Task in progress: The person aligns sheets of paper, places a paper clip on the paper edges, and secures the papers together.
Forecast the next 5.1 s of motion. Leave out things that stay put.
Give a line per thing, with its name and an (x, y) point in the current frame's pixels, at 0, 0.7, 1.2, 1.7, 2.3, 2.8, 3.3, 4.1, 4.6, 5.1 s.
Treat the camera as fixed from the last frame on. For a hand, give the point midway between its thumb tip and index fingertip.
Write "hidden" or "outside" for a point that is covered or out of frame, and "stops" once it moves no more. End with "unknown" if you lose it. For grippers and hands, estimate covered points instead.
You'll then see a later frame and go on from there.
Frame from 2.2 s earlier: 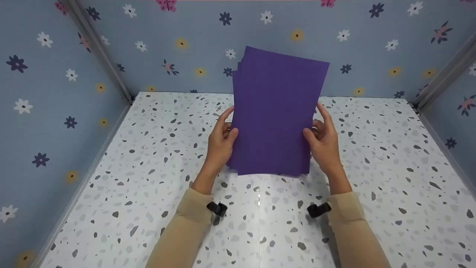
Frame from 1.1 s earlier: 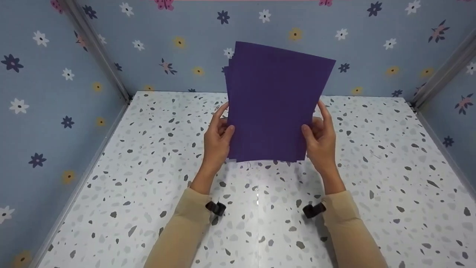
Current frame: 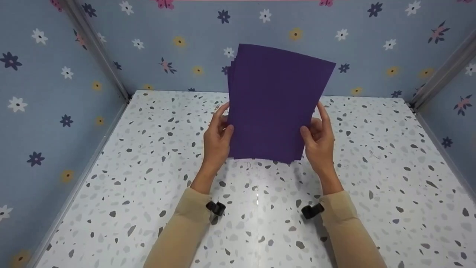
stack of purple paper sheets: (274, 106) (271, 114) stops

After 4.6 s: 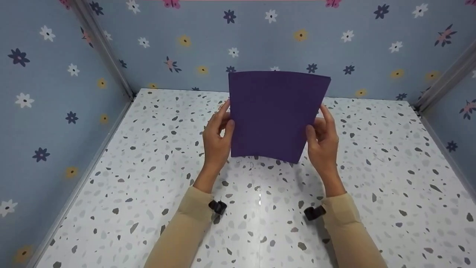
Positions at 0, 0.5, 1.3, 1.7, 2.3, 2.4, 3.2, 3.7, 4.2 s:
right hand: (309, 112) (309, 112) (310, 111) (310, 111) (310, 111) (309, 111) (311, 110) (315, 108) (316, 106)

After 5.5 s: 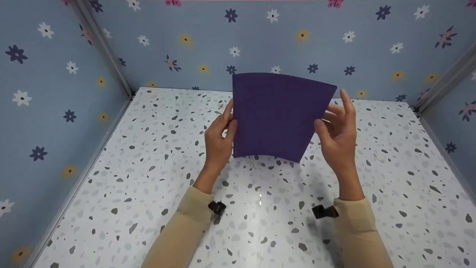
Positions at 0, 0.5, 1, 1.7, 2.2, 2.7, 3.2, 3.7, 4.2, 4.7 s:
right hand: (324, 103) (323, 102) (324, 93) (305, 82) (294, 79) (281, 77) (268, 78) (257, 78) (249, 78) (245, 78)

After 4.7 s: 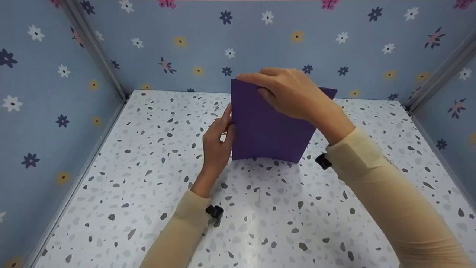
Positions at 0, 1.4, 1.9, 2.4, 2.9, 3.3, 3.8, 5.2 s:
right hand: (243, 80) (239, 82) (239, 81) (239, 82) (240, 82) (243, 82) (247, 82) (262, 81)

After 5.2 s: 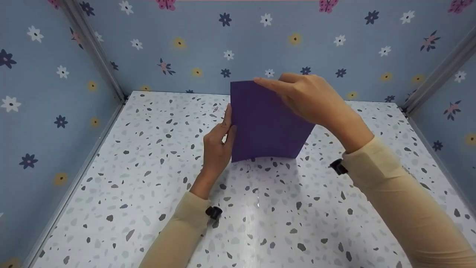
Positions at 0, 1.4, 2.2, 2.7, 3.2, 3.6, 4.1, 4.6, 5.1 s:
right hand: (261, 82) (276, 82) (283, 82) (287, 81) (289, 81) (294, 83) (297, 84) (301, 85) (307, 85)

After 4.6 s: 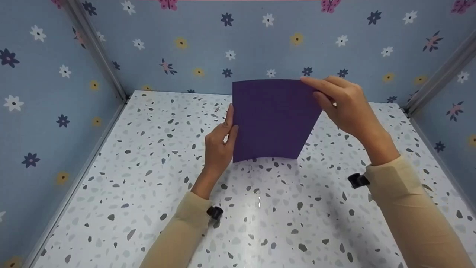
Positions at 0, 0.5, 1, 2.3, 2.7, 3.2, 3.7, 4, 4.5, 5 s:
right hand: (303, 85) (309, 85) (312, 86) (319, 89) (321, 90) (324, 93) (324, 94) stops

